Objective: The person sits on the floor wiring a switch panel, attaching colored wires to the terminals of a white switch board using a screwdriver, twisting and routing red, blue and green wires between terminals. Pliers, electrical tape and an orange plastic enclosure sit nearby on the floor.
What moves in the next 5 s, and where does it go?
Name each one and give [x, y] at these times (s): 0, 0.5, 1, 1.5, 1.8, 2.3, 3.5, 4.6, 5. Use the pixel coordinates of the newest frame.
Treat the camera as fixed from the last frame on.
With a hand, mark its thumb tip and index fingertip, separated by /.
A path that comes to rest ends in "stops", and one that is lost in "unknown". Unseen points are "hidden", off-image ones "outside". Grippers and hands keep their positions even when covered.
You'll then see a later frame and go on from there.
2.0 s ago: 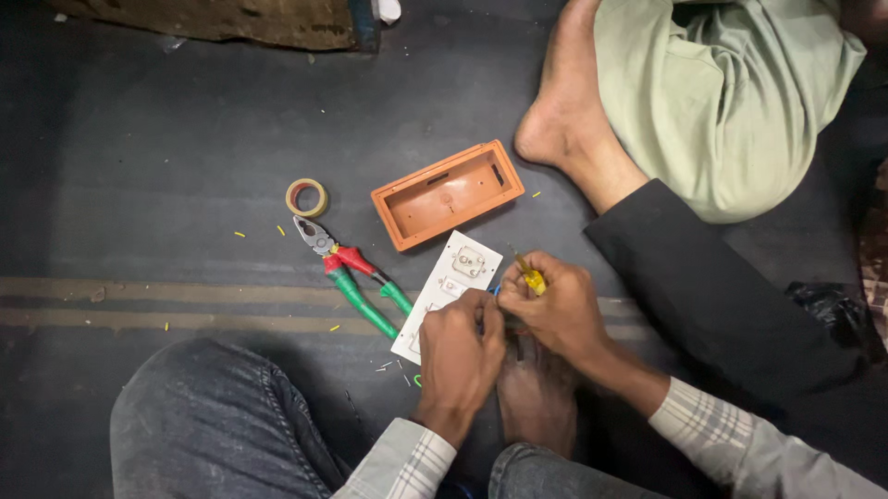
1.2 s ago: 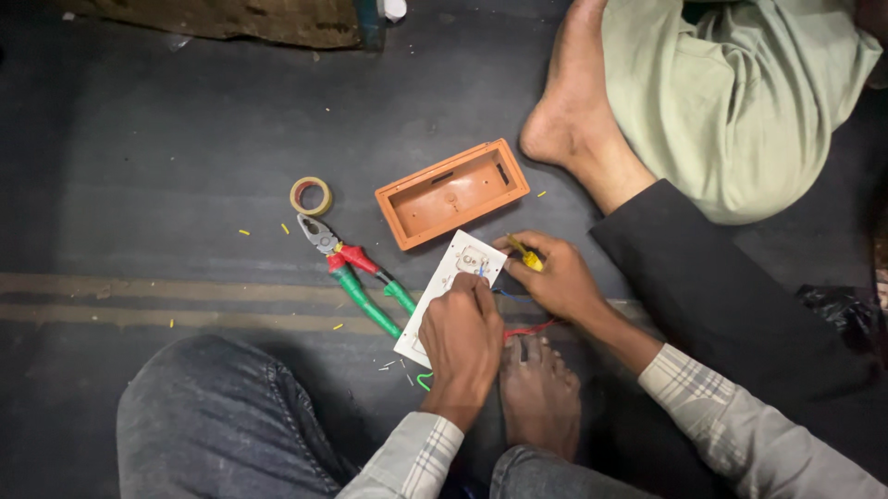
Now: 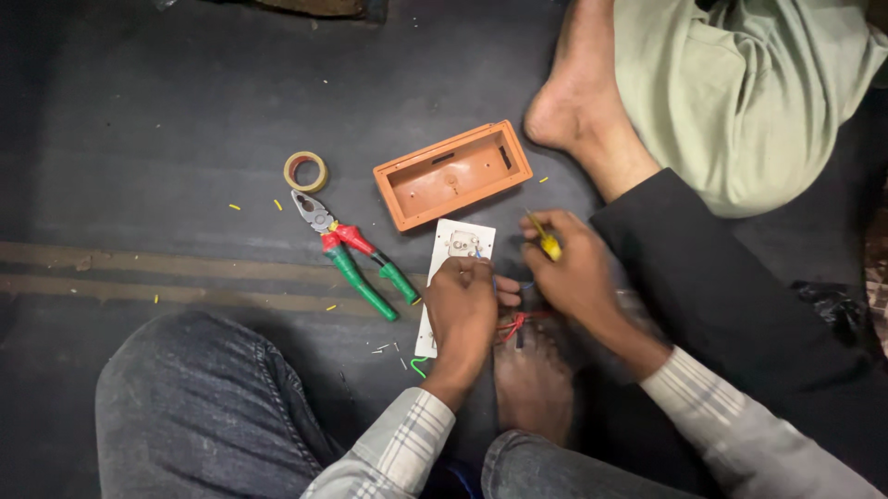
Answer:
white switch board: [455, 288] [462, 285] [476, 288] [477, 290] [481, 290] [481, 290] [479, 296] stops
yellow screwdriver: [545, 240] [530, 270] [539, 241] [522, 234] [519, 235] [520, 235] [539, 239] [531, 231] [530, 232]
long blue wire: [481, 259] [491, 254] [502, 241] [489, 237] [486, 237] [487, 236] [508, 267] stops
left hand: [485, 261]/[493, 266] [481, 254]/[478, 254] [464, 250]/[440, 225] [467, 251]/[443, 226] [467, 250]/[445, 225] [468, 252]/[445, 227] [474, 260]/[442, 233] stops
right hand: [528, 250]/[527, 227] [502, 269]/[509, 256] [516, 244]/[516, 240] [504, 242]/[507, 239] [501, 242]/[505, 241] [498, 241]/[503, 239] [540, 252]/[544, 223] [536, 242]/[530, 225] [533, 242]/[529, 226]

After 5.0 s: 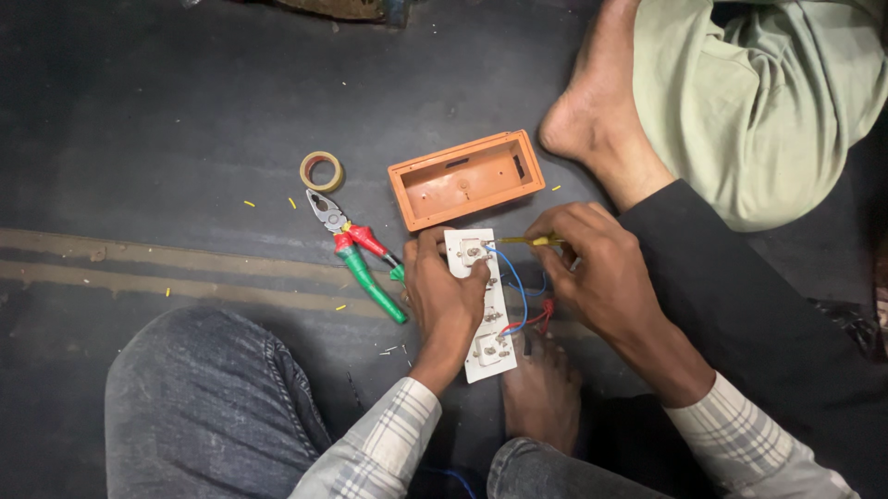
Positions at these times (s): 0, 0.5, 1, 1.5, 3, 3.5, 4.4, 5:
yellow screwdriver: [537, 241] [535, 241] [516, 241] [525, 238] [518, 238] [518, 237] [515, 231] [511, 241]
right hand: [540, 251]/[536, 235] [533, 249]/[532, 236] [525, 235]/[548, 229] [506, 251]/[523, 236] [516, 246]/[522, 232] [516, 253]/[525, 234] [518, 242]/[524, 231] [506, 216]/[539, 232]

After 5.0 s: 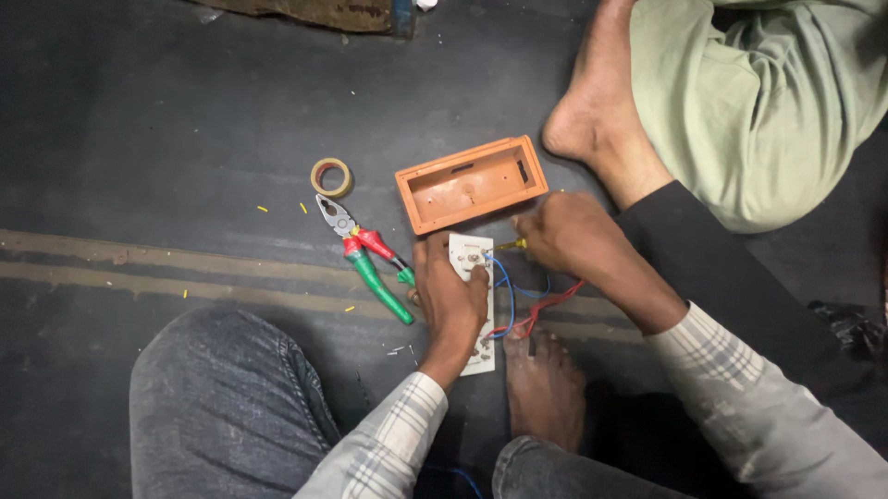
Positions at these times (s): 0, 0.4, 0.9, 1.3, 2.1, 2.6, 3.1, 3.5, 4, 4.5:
white switch board: [476, 304] [467, 301] [452, 303] [476, 299] stops
yellow screwdriver: [518, 244] [541, 262] [537, 270] [644, 271] [548, 336] [527, 357] [582, 293] [534, 345] stops
short blue wire: hidden hidden hidden hidden [496, 360] [494, 389] [443, 338] [457, 333] stops
red wire: [537, 309] [537, 309] [537, 309] [551, 312] [557, 319] stops
left hand: [480, 268]/[454, 232] [469, 270]/[452, 239] [457, 275]/[446, 240] [470, 269]/[456, 226] [481, 359]/[495, 374] [482, 399]/[486, 385] [438, 314]/[453, 311] [448, 304]/[461, 302] [457, 304]/[469, 302] [462, 337]/[468, 326]
right hand: [512, 219]/[545, 235] [521, 275]/[533, 255] [524, 278]/[526, 268] [610, 276]/[619, 267] [514, 361]/[511, 351] [505, 382]/[500, 371] [554, 295]/[536, 317] [494, 354]/[487, 351] [494, 359]/[493, 373] [495, 366]/[490, 373]

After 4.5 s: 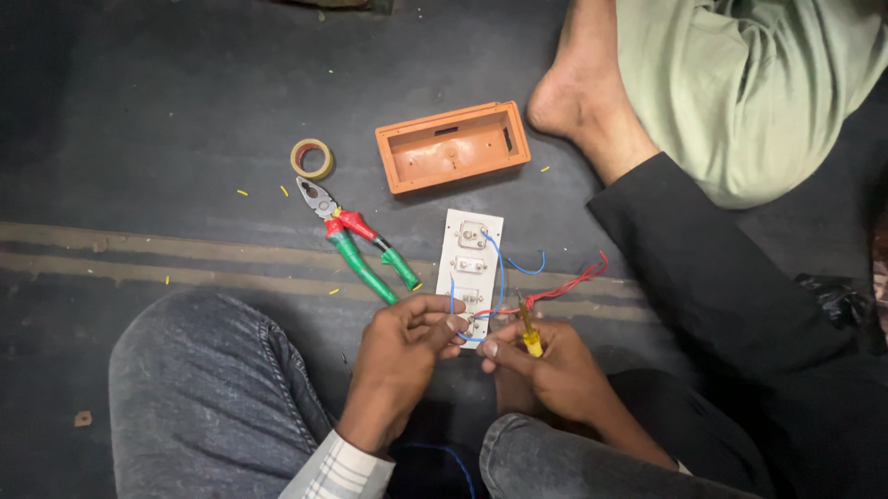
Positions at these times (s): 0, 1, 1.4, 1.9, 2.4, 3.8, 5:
yellow screwdriver: [530, 334] [532, 323] [561, 303] [603, 280] [604, 276] [593, 283] [579, 288]
short blue wire: [454, 319] [448, 283] [442, 276] [435, 278] [472, 277] [474, 270] [473, 265]
red wire: [547, 294] [547, 294] [547, 294] [529, 303] [528, 304] [529, 306] [525, 311]
left hand: [457, 321]/[463, 310] [436, 292]/[439, 292] [428, 284]/[430, 281] [425, 288]/[422, 286] [470, 286]/[466, 281] [472, 281]/[468, 276] [469, 278]/[464, 275]
right hand: [490, 349]/[485, 356] [491, 334]/[483, 326] [522, 316]/[514, 310] [562, 288]/[553, 285] [562, 285]/[555, 282] [554, 295]/[546, 288] [546, 301]/[540, 299]

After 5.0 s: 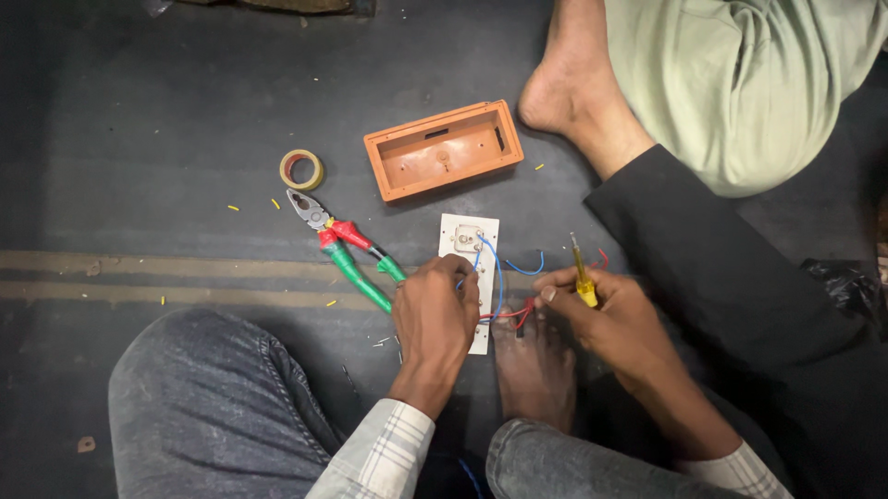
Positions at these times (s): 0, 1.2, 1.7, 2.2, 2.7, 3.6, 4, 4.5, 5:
white switch board: [463, 283] [473, 284] [476, 285] [476, 283] [478, 282] [482, 282] stops
yellow screwdriver: [583, 281] [520, 250] [520, 246] [518, 246] [518, 250] [504, 238] [514, 237] [516, 234] [507, 233]
short blue wire: [475, 263] [486, 260] [488, 260] [489, 258] [492, 256] [496, 255] [495, 249] [491, 250] [487, 249]
red wire: [529, 308] [548, 283] stops
left hand: [471, 277]/[466, 274] [484, 278]/[478, 275] [486, 277]/[481, 275] [487, 275]/[481, 272] [489, 274]/[484, 270] [492, 270]/[488, 265] [497, 265]/[493, 266] [495, 267]/[489, 264] [490, 264]/[486, 262]
right hand: [550, 296]/[544, 294] [522, 260]/[518, 243] [523, 255]/[515, 239] [520, 252]/[519, 239] [504, 262]/[527, 241] [507, 243]/[528, 235] [522, 242]/[525, 227] [519, 243]/[523, 217] [511, 234]/[499, 218]

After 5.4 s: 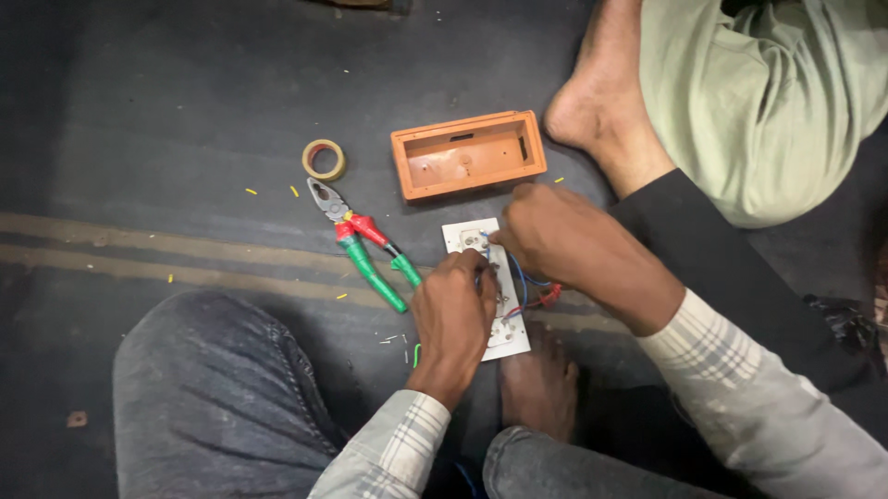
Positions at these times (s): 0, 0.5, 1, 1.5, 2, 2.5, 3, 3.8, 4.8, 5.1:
white switch board: [487, 288] [489, 292] [488, 290] [486, 291] [487, 289] [487, 289] [486, 288] [484, 286] [461, 285] [461, 285]
yellow screwdriver: [506, 241] [502, 239] [499, 238] [496, 238] [499, 237] [498, 241] [497, 241] [496, 236] [585, 210] [575, 252]
short blue wire: [487, 254] [487, 255] [488, 256] [488, 257] [488, 255] [492, 257] [490, 256] hidden [469, 270] [462, 269]
red wire: [548, 295] [548, 295] [548, 295] [548, 295] [548, 295] [548, 295] [548, 295] [548, 295] [548, 295] [532, 304]
left hand: [487, 270]/[483, 269] [490, 271]/[486, 269] [490, 271]/[486, 269] [488, 270]/[484, 268] [488, 272]/[485, 270] [489, 272]/[486, 271] [492, 269]/[486, 269] [491, 268]/[488, 268] [464, 289]/[456, 276] [447, 290]/[445, 277]
right hand: [501, 242]/[525, 240] [497, 248]/[519, 234] [509, 246]/[500, 215] [510, 227]/[495, 214] [508, 228]/[499, 214] [511, 247]/[517, 230] [511, 238]/[523, 225] [519, 226]/[517, 219] [598, 217]/[601, 221] [562, 264]/[563, 255]

